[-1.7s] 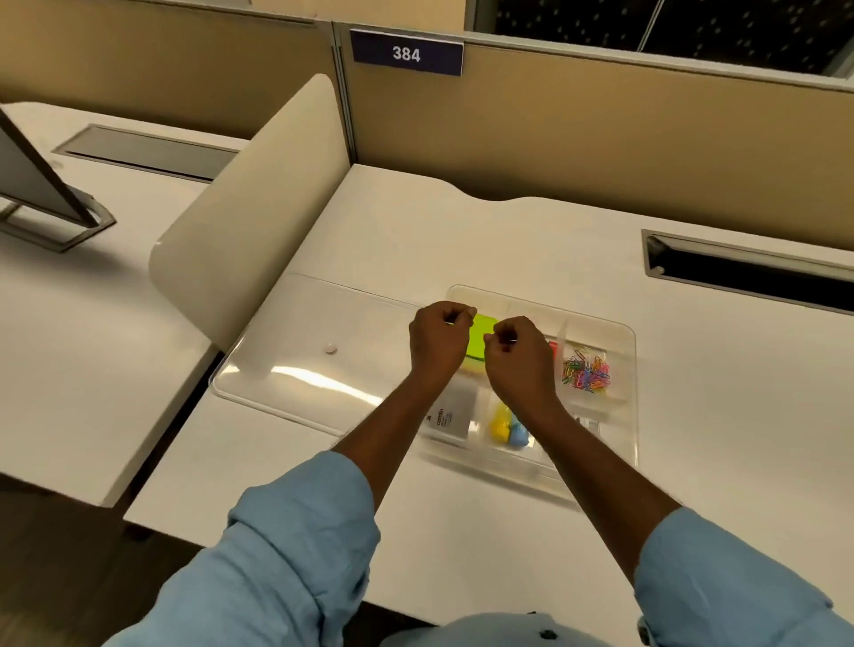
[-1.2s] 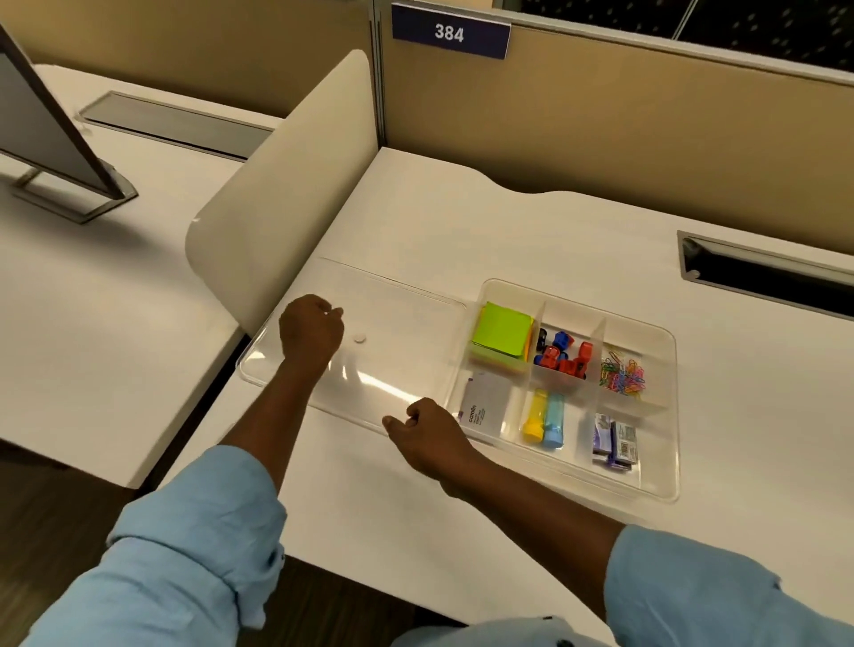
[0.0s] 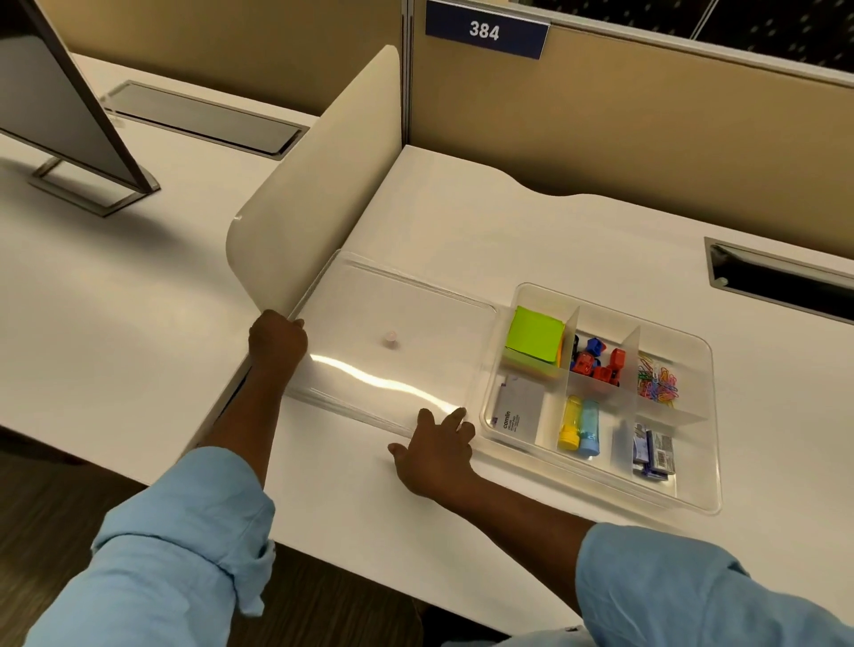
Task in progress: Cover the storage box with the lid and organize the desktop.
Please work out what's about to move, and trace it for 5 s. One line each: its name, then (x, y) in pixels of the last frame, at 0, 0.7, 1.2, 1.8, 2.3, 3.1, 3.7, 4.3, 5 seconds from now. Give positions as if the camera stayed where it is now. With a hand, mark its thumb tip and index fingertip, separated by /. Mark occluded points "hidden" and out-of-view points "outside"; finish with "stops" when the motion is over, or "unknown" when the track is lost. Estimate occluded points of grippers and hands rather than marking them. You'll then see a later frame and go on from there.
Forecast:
clear plastic box lid: (390, 343) (361, 337) (364, 310) (569, 286) (663, 170) (610, 183) (624, 308) (602, 370) (588, 374)
left hand: (295, 322)/(280, 330) (226, 333)/(241, 325) (196, 326)/(220, 314) (437, 302)/(450, 302) (622, 322)/(626, 357) (591, 271)/(596, 276) (524, 285)/(528, 284) (512, 332)/(516, 339) (509, 337)/(503, 332)
right hand: (395, 442)/(425, 419) (397, 457)/(427, 402) (427, 471)/(445, 383) (664, 392)/(663, 327) (710, 351)/(769, 271) outside (803, 328)/(782, 316) (739, 406)/(734, 396) (712, 403)/(708, 400)

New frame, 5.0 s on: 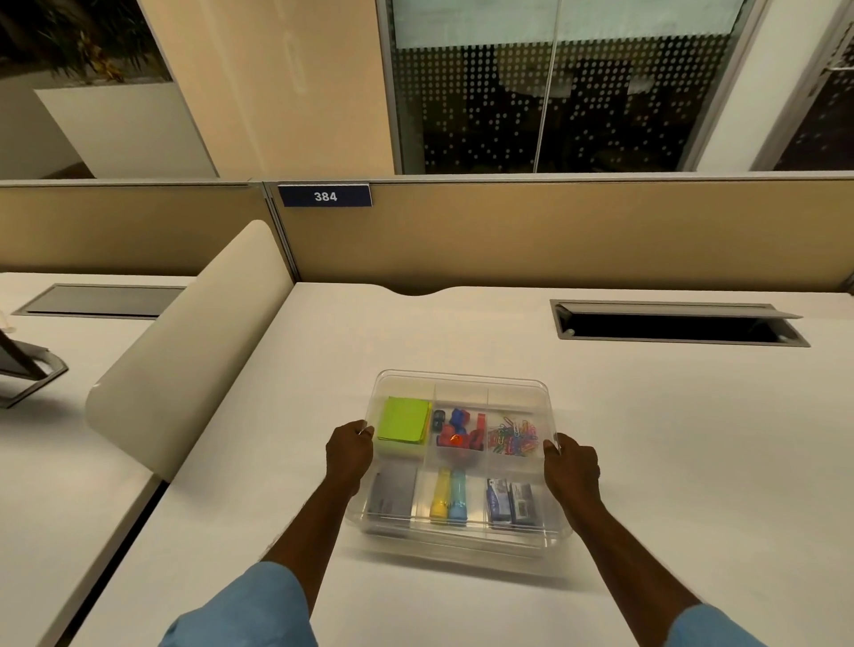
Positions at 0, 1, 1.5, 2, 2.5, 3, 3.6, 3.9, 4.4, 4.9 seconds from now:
left hand: (367, 429)/(367, 425) (365, 443)/(353, 475) (344, 453)/(353, 503) (348, 453)/(346, 501) (355, 440)/(353, 427) (382, 388)/(386, 380) (384, 374)/(390, 377) (387, 374)/(397, 374) (386, 374)/(393, 375) (395, 372)/(370, 371)
right hand: (550, 443)/(554, 441) (550, 457)/(558, 445) (556, 461)/(559, 491) (557, 461)/(551, 498) (556, 461)/(561, 477) (542, 397)/(547, 385) (548, 391)/(537, 387) (548, 395)/(534, 388) (549, 397)/(533, 394) (545, 385)/(549, 389)

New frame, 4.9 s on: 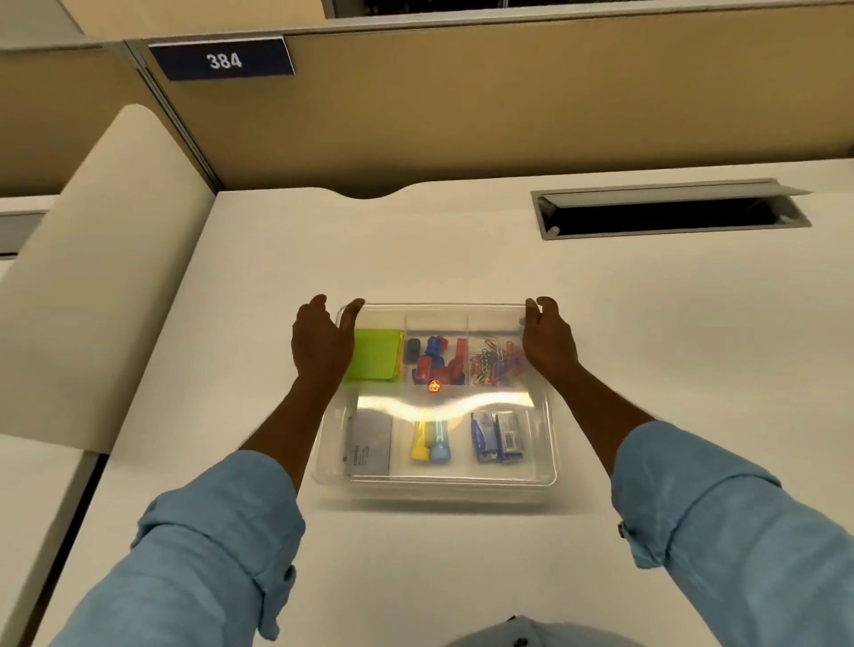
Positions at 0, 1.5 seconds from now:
left hand: (354, 303)/(325, 303) (415, 487)/(354, 378)
right hand: (533, 302)/(536, 304) (479, 489)/(499, 380)

